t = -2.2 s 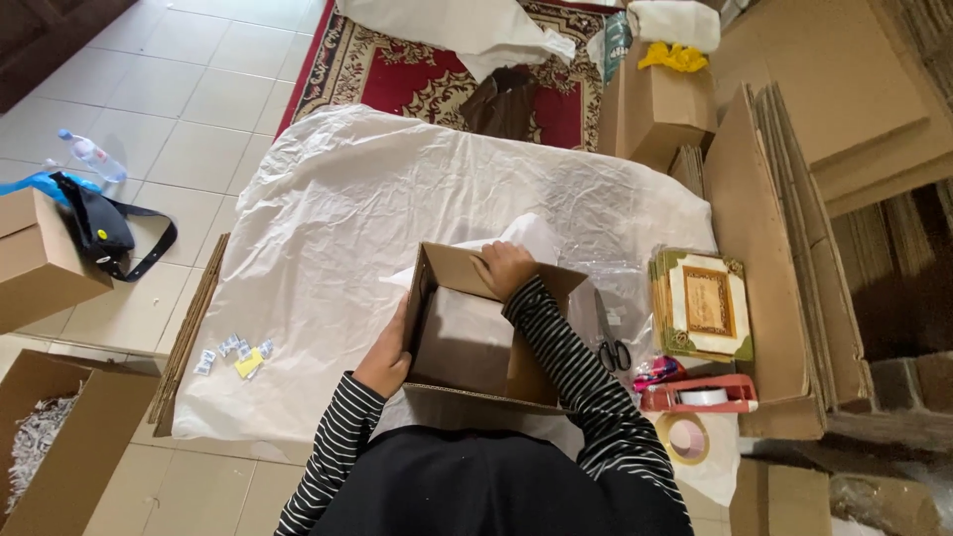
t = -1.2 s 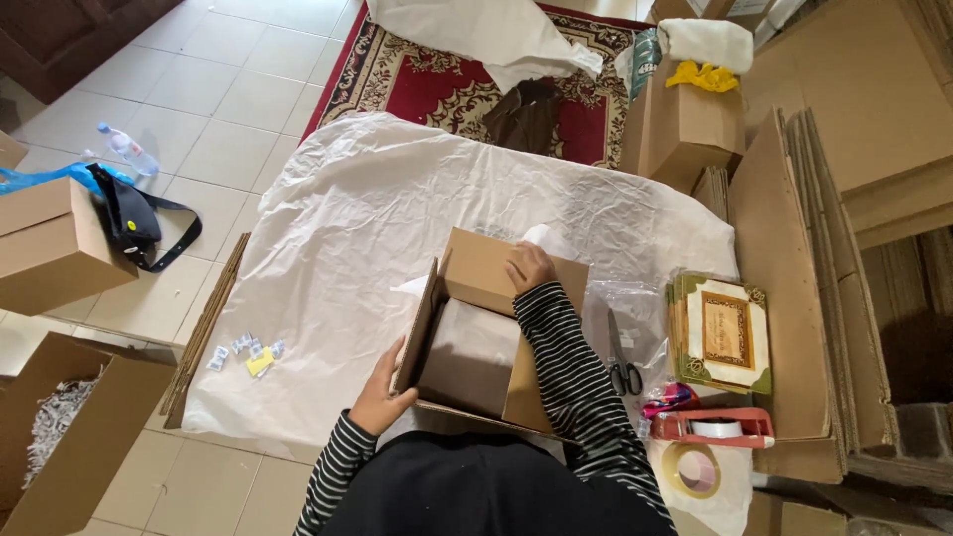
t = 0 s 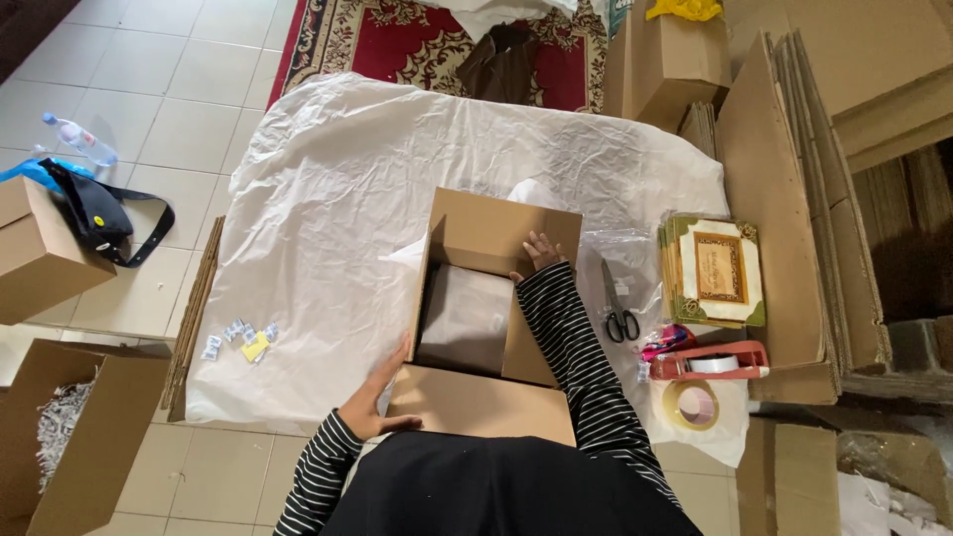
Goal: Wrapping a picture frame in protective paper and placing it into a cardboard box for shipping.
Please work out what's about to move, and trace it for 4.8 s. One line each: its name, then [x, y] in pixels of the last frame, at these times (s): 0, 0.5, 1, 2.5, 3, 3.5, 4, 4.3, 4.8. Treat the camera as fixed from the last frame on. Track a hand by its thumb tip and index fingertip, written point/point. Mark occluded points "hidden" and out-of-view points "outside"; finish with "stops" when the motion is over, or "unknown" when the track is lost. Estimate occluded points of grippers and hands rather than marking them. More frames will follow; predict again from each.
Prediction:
small brown cardboard box: [487, 317] [492, 309] [493, 304] [488, 293] [484, 291] [481, 308] stops
left hand: [421, 423]/[409, 345] [433, 386]/[446, 348] [374, 403]/[432, 334] [441, 327]/[405, 296] [438, 325]/[405, 292] [440, 327]/[405, 294] [439, 322]/[417, 288] [419, 292]/[405, 284] [418, 294]/[408, 290]
right hand: [510, 273]/[524, 243] [533, 268]/[544, 251] [550, 326]/[554, 310] [569, 316]/[568, 310] [506, 229]/[532, 197] [497, 312]/[499, 305] [504, 317]/[548, 297] [508, 311]/[556, 298] [544, 316]/[562, 312]

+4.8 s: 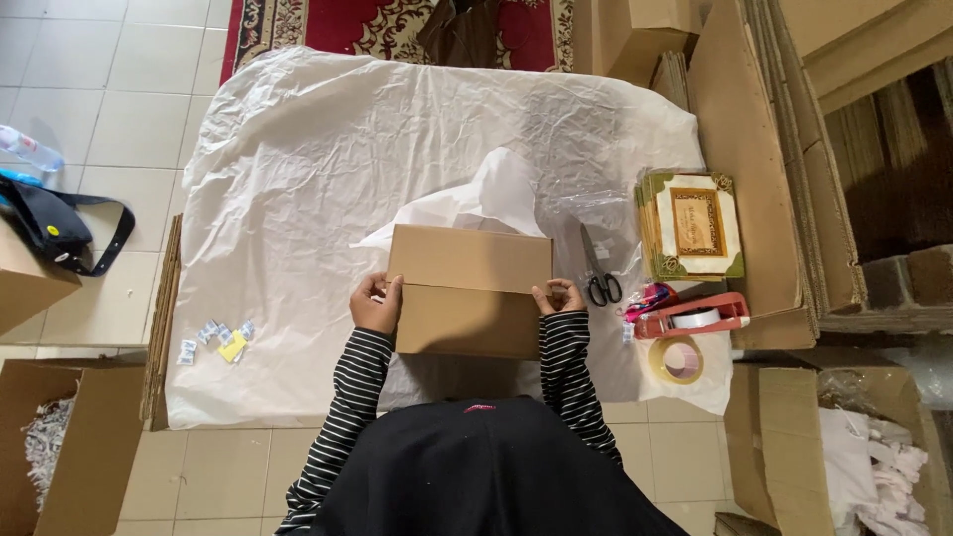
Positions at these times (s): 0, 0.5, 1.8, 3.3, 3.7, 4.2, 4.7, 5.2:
roll of clear packing tape: [676, 359] [676, 359] [676, 359] [676, 359] [676, 359] [680, 359] [688, 366] [543, 285]
left hand: [400, 279]/[389, 275] [401, 278]/[385, 271] [392, 274]/[386, 276] [452, 283]/[435, 249] [473, 290]/[452, 246] [475, 292]/[464, 255] [470, 293]/[495, 272] [477, 303]/[499, 299]
right hand: [531, 289]/[549, 284] [530, 289]/[549, 288] [532, 289]/[544, 294] [535, 286]/[550, 281] [535, 288]/[549, 285] [643, 364]/[670, 365] [656, 371]/[656, 385] [510, 308]/[529, 305]

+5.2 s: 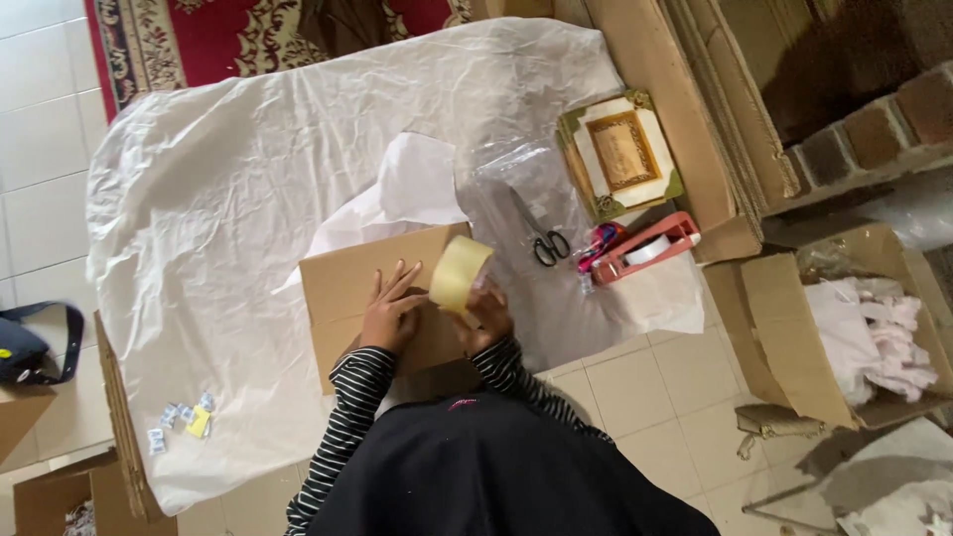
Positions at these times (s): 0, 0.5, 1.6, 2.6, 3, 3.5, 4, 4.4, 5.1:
roll of clear packing tape: [460, 278] [423, 283] [429, 294] [450, 289] [439, 288] [441, 291] [446, 289] stops
left hand: [413, 310]/[433, 299] [438, 315]/[418, 277] [428, 315]/[413, 282] [439, 297]/[414, 271] [415, 308]/[409, 276] [404, 316]/[418, 276] [424, 306]/[408, 278] [423, 308]/[422, 284] [414, 315]/[417, 290]
right hand: [441, 308]/[458, 300] [429, 322]/[445, 306] [457, 268]/[458, 280] [510, 268]/[507, 287] [493, 268]/[496, 288] [513, 267]/[514, 288] [513, 262]/[515, 285] [520, 264]/[523, 289] [515, 267]/[521, 291]

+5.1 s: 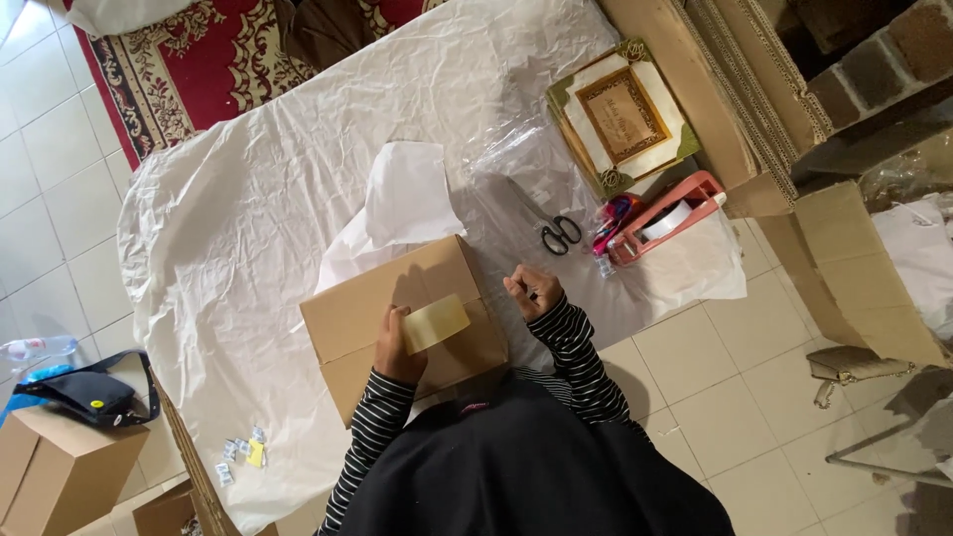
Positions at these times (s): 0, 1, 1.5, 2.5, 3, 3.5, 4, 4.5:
right hand: [507, 275]/[519, 298] [506, 287]/[521, 300] [519, 261]/[527, 282] [502, 272]/[501, 288] [526, 262]/[532, 286] [516, 267]/[520, 286] [491, 283]/[488, 295] [498, 295]/[501, 297]

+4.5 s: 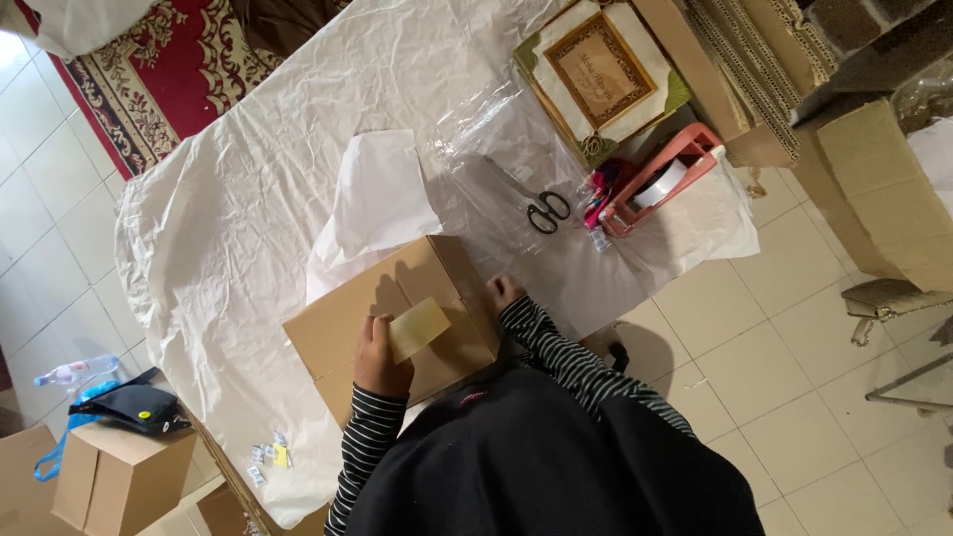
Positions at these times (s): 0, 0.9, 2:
roll of clear packing tape: [417, 329] [407, 325] [362, 343]
left hand: [396, 357]/[393, 322] [410, 334]/[380, 313] [361, 361]/[329, 335]
right hand: [486, 280]/[491, 281] [439, 336]/[455, 262] [446, 327]/[457, 265]

